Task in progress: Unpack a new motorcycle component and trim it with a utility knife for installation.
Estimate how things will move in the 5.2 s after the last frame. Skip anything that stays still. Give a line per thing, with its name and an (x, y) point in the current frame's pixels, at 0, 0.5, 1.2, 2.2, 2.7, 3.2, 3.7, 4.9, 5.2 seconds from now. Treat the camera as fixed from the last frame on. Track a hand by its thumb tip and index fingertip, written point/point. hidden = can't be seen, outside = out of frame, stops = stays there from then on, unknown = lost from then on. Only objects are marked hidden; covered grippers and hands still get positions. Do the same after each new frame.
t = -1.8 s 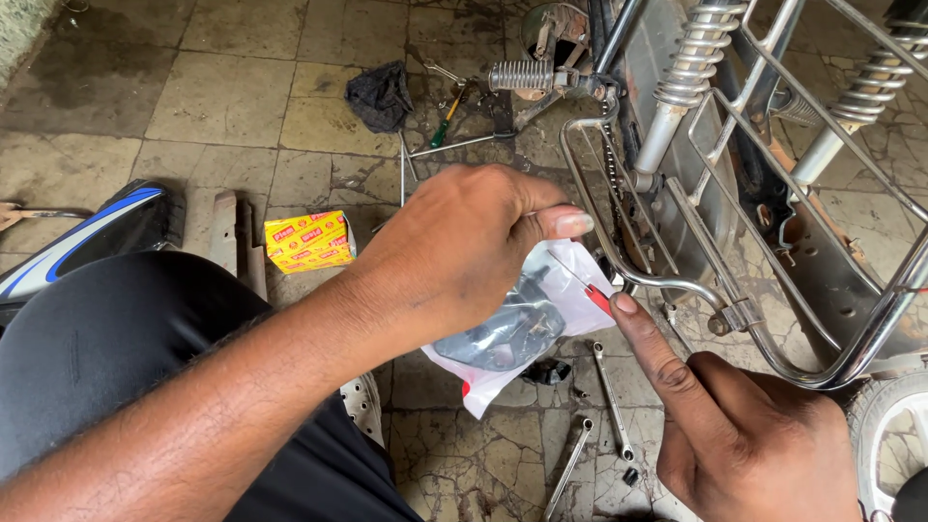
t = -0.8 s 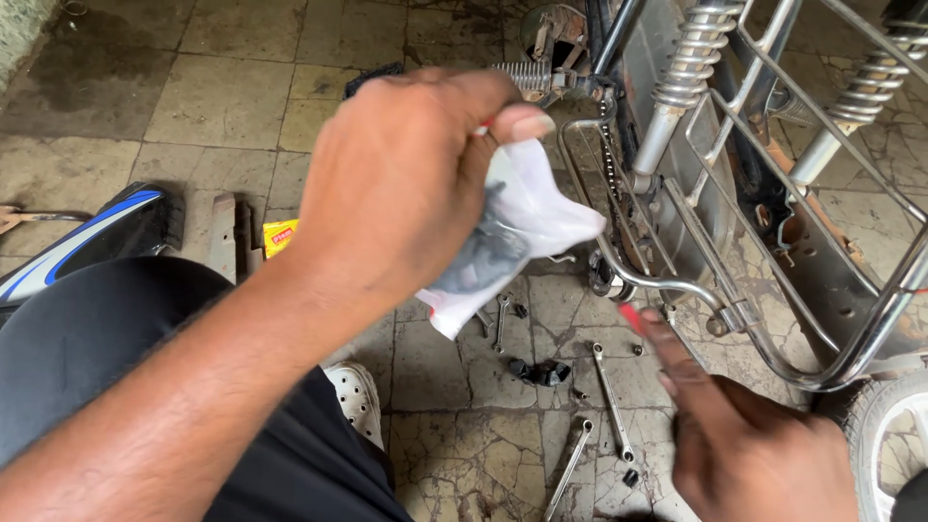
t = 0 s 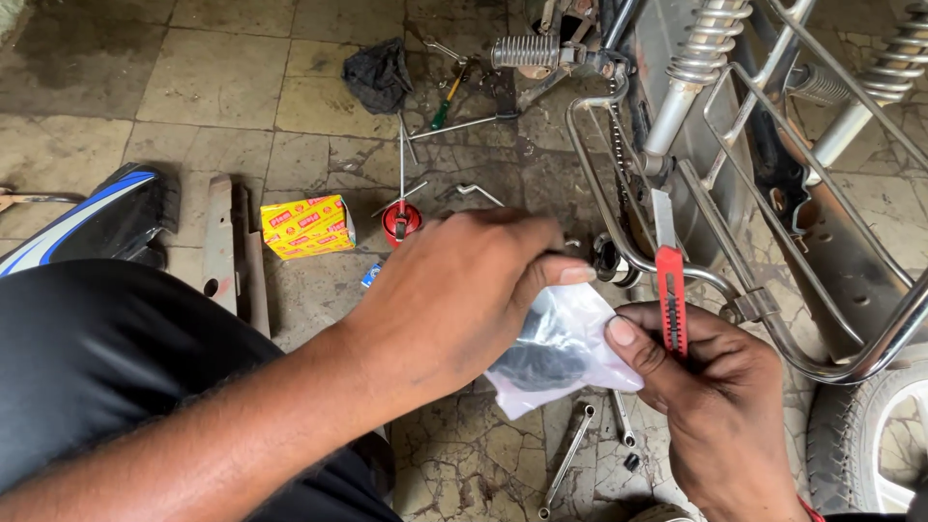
red utility knife: (670, 283) (675, 278) (686, 263) (753, 222) (733, 271) (652, 275) (808, 191) (561, 270) (559, 248)
red and white plastic parts packet: (563, 345) (583, 346) (593, 326) (596, 297) (570, 341) (532, 320) (593, 303) (478, 329) (478, 329)
bunch of black rubber dampers: (541, 352) (566, 370) (560, 294) (561, 304) (535, 328) (486, 297) hidden (461, 225) (499, 294)
left hand: (581, 279)/(546, 280) (546, 362)/(597, 323) (502, 369)/(534, 345) (480, 330)/(497, 310) (498, 252)/(556, 299) (441, 231)/(513, 257) (470, 235)/(575, 251) (435, 167)/(448, 189) (509, 232)/(505, 268)
right hand: (614, 333)/(613, 322) (627, 324)/(619, 313) (643, 310)/(639, 309) (688, 293)/(681, 269) (659, 324)/(648, 293) (609, 323)/(597, 319) (711, 261)/(689, 242) (527, 310)/(522, 293) (535, 283)/(523, 265)

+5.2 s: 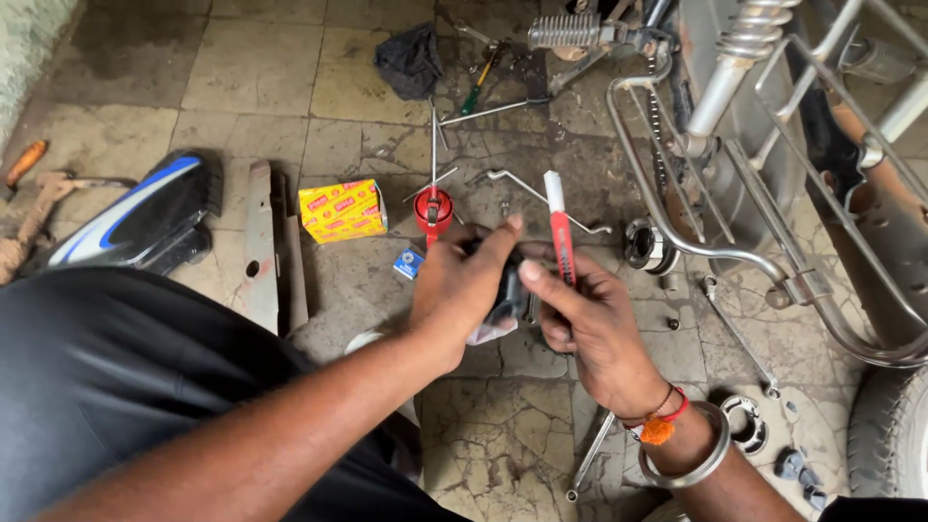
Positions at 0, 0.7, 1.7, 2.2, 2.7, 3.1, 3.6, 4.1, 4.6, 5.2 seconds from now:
red utility knife: (560, 236) (539, 291) (539, 320) (526, 304) (538, 293) (557, 264) (567, 261) (594, 251) (574, 257) (573, 257)
bunch of black rubber dampers: (500, 283) (548, 134) (644, 198) (697, 229) stops
black rubber damper: hidden (514, 297) (525, 333) (504, 311) (516, 288) (527, 266) (464, 193) (506, 194) (508, 199) (511, 202)
left hand: (510, 221)/(506, 257) (582, 129)/(555, 169) (695, 237)/(623, 179) (644, 153)/(596, 113) (520, 193)/(481, 218) (548, 212)/(541, 259) (500, 164)/(477, 190) (519, 198)/(525, 197) (530, 206)/(543, 193) (540, 209)/(548, 197)
right hand: (536, 272)/(524, 254) (525, 304)/(527, 326) (517, 321)/(514, 337) (514, 322)/(509, 334) (529, 305)/(508, 312) (545, 284)/(526, 289) (578, 288)/(536, 279) (603, 303)/(568, 274) (588, 320)/(608, 253) (581, 314)/(597, 256)

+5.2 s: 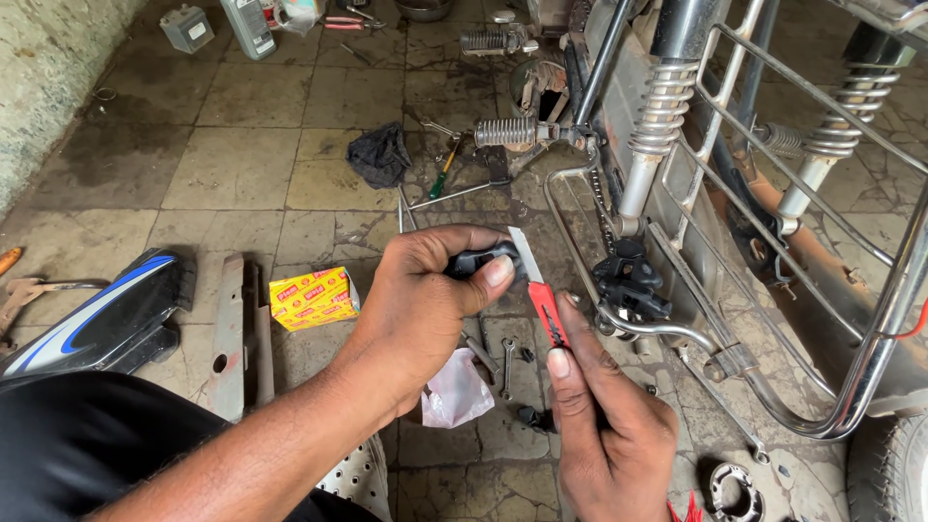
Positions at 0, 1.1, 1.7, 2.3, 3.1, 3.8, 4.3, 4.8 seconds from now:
red utility knife: (547, 312) (548, 314) (558, 316) (556, 315) (558, 315) (569, 315) stops
black rubber damper: (486, 261) (491, 267) (491, 268) (500, 267) stops
right hand: (556, 366)/(569, 310) (565, 367)/(576, 313) (581, 368)/(583, 315) (568, 368)/(576, 314) (569, 372)/(582, 318) (589, 372)/(594, 316) (597, 374)/(600, 316) (582, 367)/(587, 314)

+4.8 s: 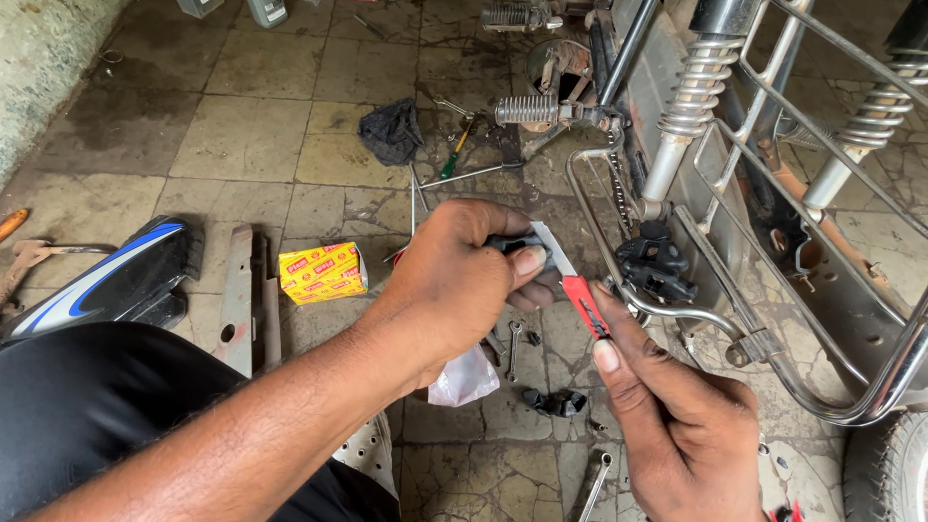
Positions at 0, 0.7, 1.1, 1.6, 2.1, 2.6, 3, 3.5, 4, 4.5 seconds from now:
red utility knife: (583, 303) (575, 302) (576, 298) (576, 295) (574, 292) (574, 293) (632, 274) (638, 273) (629, 304) (675, 288)
black rubber damper: (519, 248) (522, 249) (525, 248) (521, 247) (519, 244) (518, 245) (533, 240) (508, 257) (509, 261) (532, 287)
left hand: (535, 250)/(547, 243) (540, 250)/(563, 255) (541, 248)/(562, 254) (541, 247)/(560, 255) (539, 248)/(559, 246) (539, 247)/(566, 246) (544, 210)/(560, 228) (528, 202)/(539, 221) (506, 210)/(538, 241) (529, 238)/(546, 272)
right hand: (599, 355)/(605, 300) (591, 355)/(603, 297) (589, 353)/(597, 297) (591, 350)/(591, 294) (585, 345)/(596, 289) (587, 346)/(596, 289) (638, 330)/(651, 276) (656, 327)/(660, 285) (653, 349)/(668, 300) (658, 349)/(665, 314)

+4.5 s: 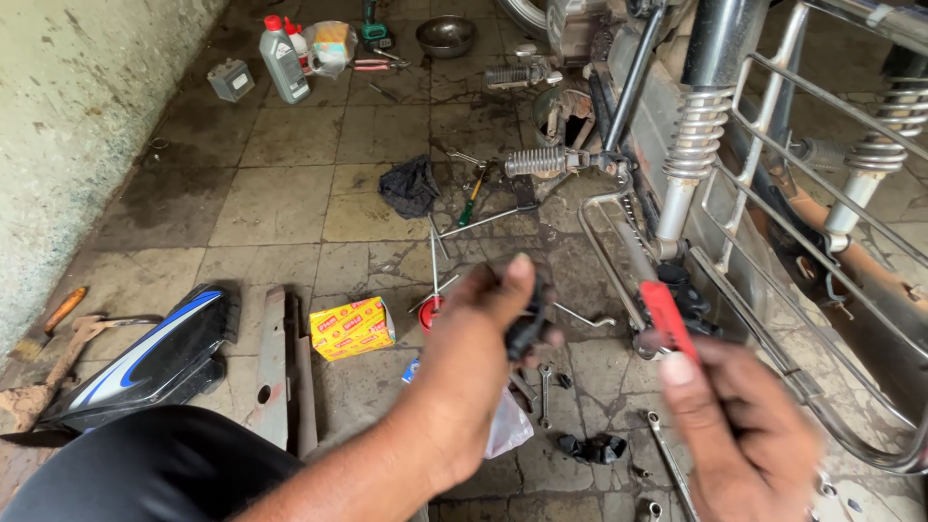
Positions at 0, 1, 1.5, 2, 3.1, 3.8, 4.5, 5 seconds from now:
red utility knife: (664, 315) (715, 268) (723, 262) (719, 264) (733, 301) (584, 343) stops
black rubber damper: (525, 316) (634, 352) (629, 345) (622, 340) (611, 283) (592, 265) stops
left hand: (520, 269)/(539, 301) (589, 371)/(603, 349) (584, 369)/(600, 340) (590, 357)/(600, 341) (554, 316)/(560, 297) (540, 295)/(541, 277) stops
right hand: (650, 376)/(656, 340) (655, 343)/(654, 335) (653, 338)/(650, 325) (637, 337)/(648, 322) (741, 353)/(663, 336) (618, 393)/(574, 396) (621, 388)/(584, 428) (618, 387)/(586, 429)

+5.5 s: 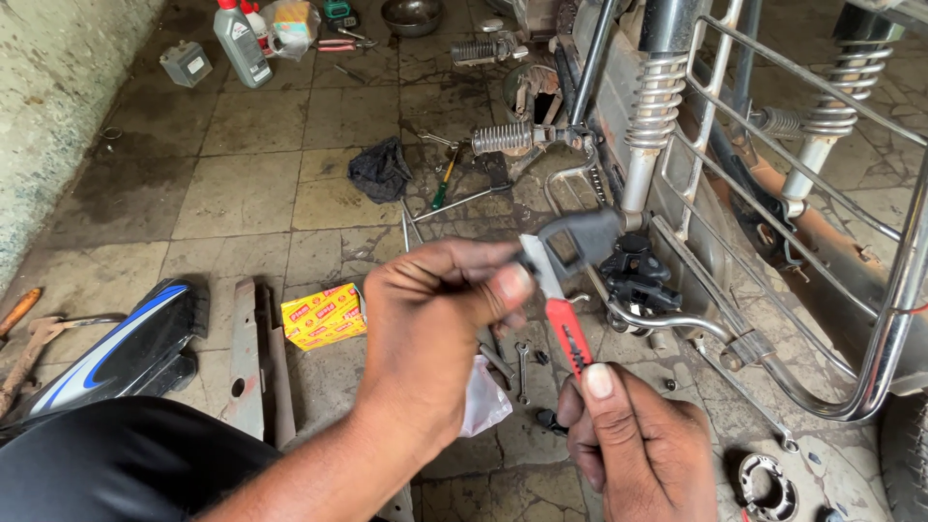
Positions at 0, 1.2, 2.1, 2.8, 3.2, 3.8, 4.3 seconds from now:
red utility knife: (567, 332) (696, 321) (636, 503) (639, 488) (670, 481) (641, 318) (629, 306)
black rubber damper: (571, 245) (489, 199) (577, 246) (594, 230) stops
black rubber damper: hidden hidden (596, 322) (594, 308) (560, 270) (506, 243) (493, 258)
left hand: (522, 275)/(523, 257) (483, 161)/(496, 169) (570, 237)/(568, 222) (575, 328)/(570, 289) (570, 285)/(569, 257) (530, 230)/(517, 238) (517, 213)/(517, 241)
right hand: (601, 369)/(570, 412) (743, 368)/(667, 380) (713, 502)/(683, 515) (709, 519)/outside (717, 513)/outside (678, 352)/(601, 371) (665, 337)/(599, 360)

